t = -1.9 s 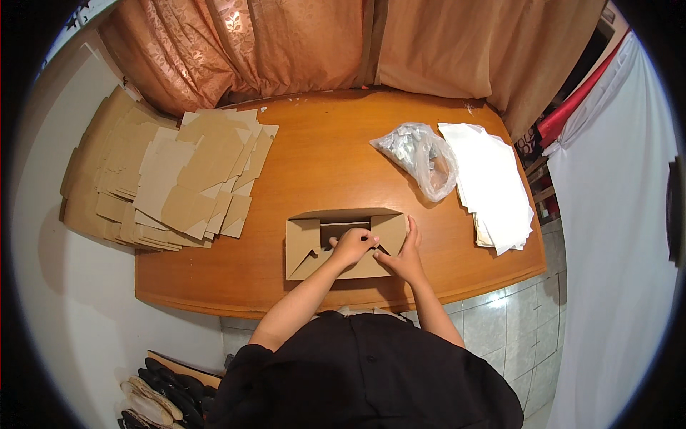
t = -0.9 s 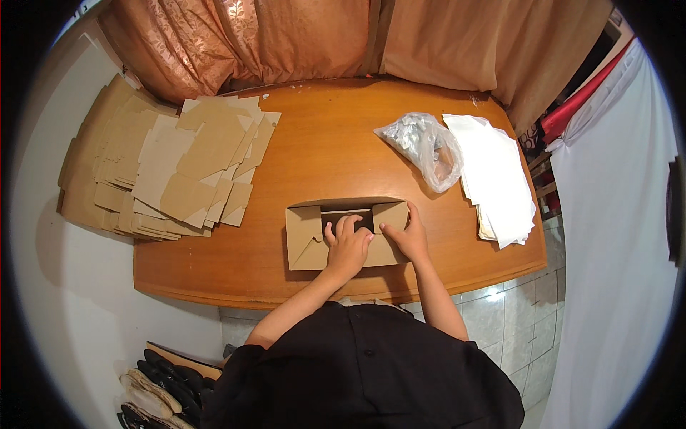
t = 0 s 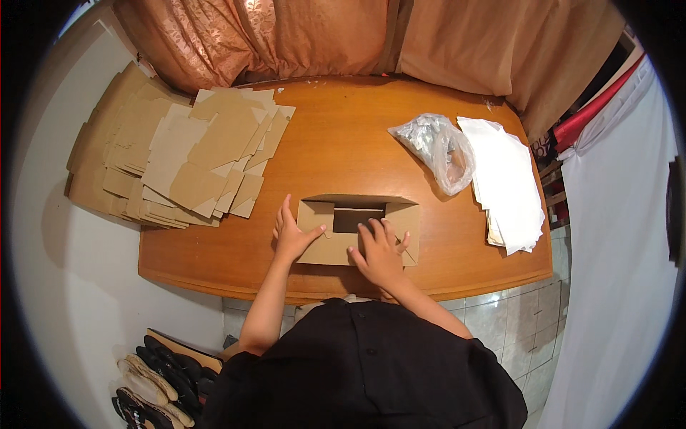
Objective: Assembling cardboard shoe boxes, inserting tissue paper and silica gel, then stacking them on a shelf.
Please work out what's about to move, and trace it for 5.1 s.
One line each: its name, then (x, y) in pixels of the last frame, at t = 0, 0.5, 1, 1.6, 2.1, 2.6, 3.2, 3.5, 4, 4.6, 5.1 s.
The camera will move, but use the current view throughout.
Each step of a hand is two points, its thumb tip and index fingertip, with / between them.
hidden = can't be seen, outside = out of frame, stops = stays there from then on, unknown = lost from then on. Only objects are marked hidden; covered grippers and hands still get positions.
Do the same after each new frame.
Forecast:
brown cardboard shoe box: (358, 230) (356, 233) (359, 232) (358, 231) (360, 231) (356, 238) (357, 239) (354, 241) (351, 194) (355, 215) (357, 211)
left hand: (321, 226)/(288, 197) (316, 214)/(290, 188) (312, 239)/(297, 193) (327, 229)/(335, 224) (329, 230)/(335, 226) (320, 221)/(317, 212) (331, 235)/(321, 196) (299, 207)/(289, 198) (276, 220)/(273, 199) (308, 265)/(305, 248) (306, 254)/(296, 226)
right hand: (356, 249)/(364, 233) (374, 234)/(383, 218) (349, 253)/(352, 240) (346, 255)/(350, 237) (343, 255)/(349, 237) (395, 224)/(403, 205) (392, 235)/(409, 207) (417, 217)/(415, 213) (436, 212)/(427, 206) (402, 262)/(406, 237) (328, 256)/(318, 240)

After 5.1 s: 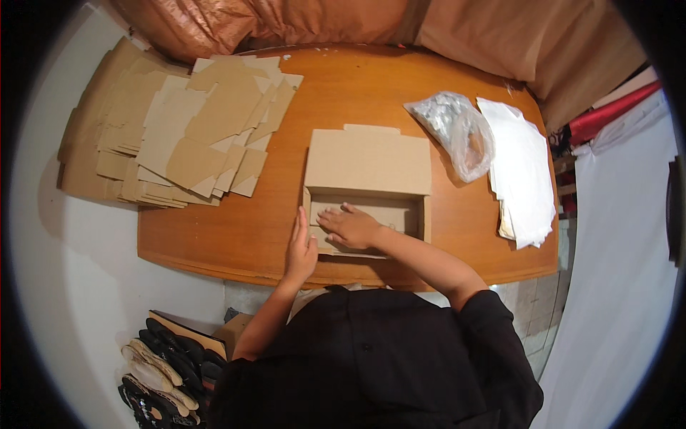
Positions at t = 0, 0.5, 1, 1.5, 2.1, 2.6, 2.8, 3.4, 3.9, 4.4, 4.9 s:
brown cardboard shoe box: (368, 195) (368, 196) (401, 201) (409, 200) stops
white tissue paper sheet: (520, 169) (520, 169) (520, 169) (519, 168) (532, 192) (473, 211) (433, 224) (418, 226) (410, 216) (399, 232) (395, 232)
left hand: (311, 238)/(300, 208) (329, 249)/(315, 212) (353, 232)/(355, 218) (412, 241)/(413, 233) (501, 226)/(488, 207) (425, 214)/(419, 203) (383, 225)/(373, 210) (411, 214)/(425, 197) (408, 249)/(426, 243) (391, 234)/(401, 236) (365, 238)/(367, 238)
right hand: (333, 239)/(323, 221) (327, 243)/(317, 221) (492, 219)/(492, 209) (503, 206)/(506, 204) (504, 232)/(506, 230) (465, 264)/(466, 245) (444, 258)/(446, 236) (437, 254)/(435, 235) (474, 270)/(476, 255) (477, 259)/(477, 245) (474, 186)/(472, 175)

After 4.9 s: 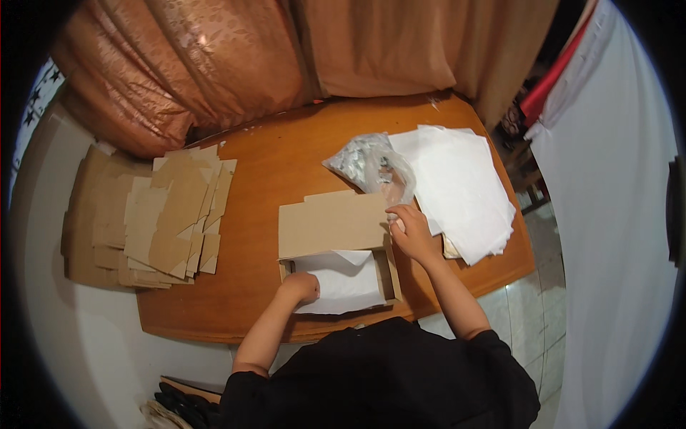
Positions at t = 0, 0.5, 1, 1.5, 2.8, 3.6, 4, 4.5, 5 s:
small silica gel packet: hidden hidden (394, 177) (394, 176) hidden (365, 245) (371, 266) (344, 275) (344, 275)
left hand: (315, 291)/(319, 290) (326, 306)/(321, 299) (317, 283)/(313, 268) (322, 274)/(327, 261) (335, 268)/(331, 259) (330, 274)/(325, 260) (324, 288)/(326, 287) (324, 297)/(326, 293) (313, 317)/(304, 308)
right hand: (395, 223)/(391, 213) (388, 184)/(385, 172) (389, 194)/(387, 188) (391, 196)/(389, 192) (370, 258)/(366, 245) (368, 256)/(362, 251) (379, 280)/(373, 275) (348, 249)/(345, 232) (389, 201)/(405, 192)

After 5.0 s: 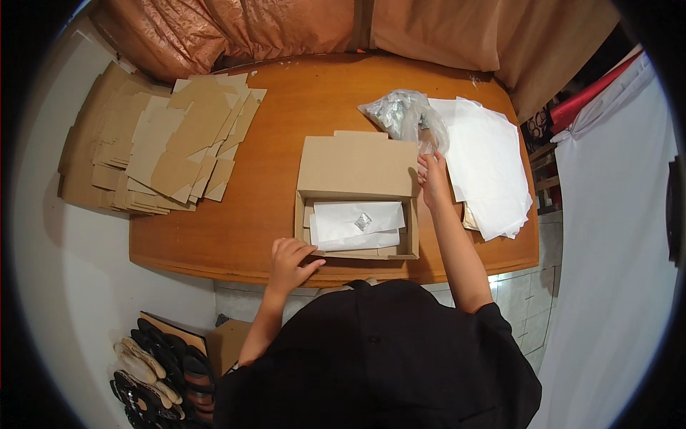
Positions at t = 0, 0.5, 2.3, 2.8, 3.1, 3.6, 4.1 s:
brown cardboard shoe box: (357, 196) (357, 222) (335, 203) (313, 224) (288, 297) outside outside
left hand: (322, 259)/(315, 248) (326, 254)/(316, 248) (285, 219)/(278, 201) (318, 252)/(294, 243) (301, 325)/(276, 317) outside outside
right hand: (422, 156)/(436, 153) (391, 239)/(443, 208) (401, 217)/(406, 201) (363, 256)/(362, 221) (352, 309)/(335, 280) outside outside

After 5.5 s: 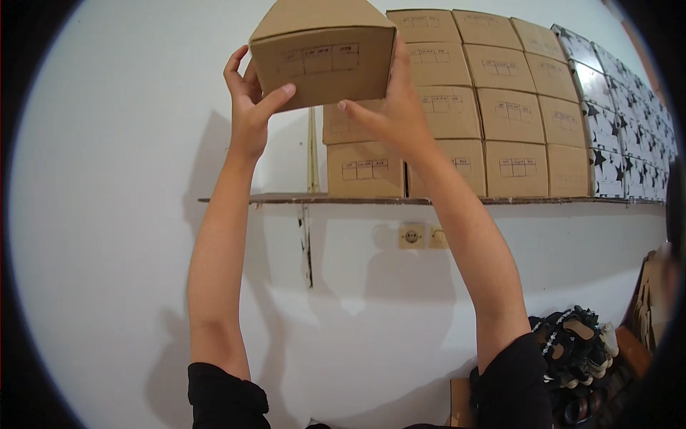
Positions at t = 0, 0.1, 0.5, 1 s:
brown cardboard shoe box: (324, 54) (324, 52) (346, 60) (345, 79)
left hand: (291, 83)/(245, 50) (297, 70)/(252, 46) (314, 65)/(315, 56) (321, 88)/(311, 73)
right hand: (347, 104)/(390, 32) (348, 91)/(390, 25) (365, 85)/(378, 55) (382, 140)/(386, 93)

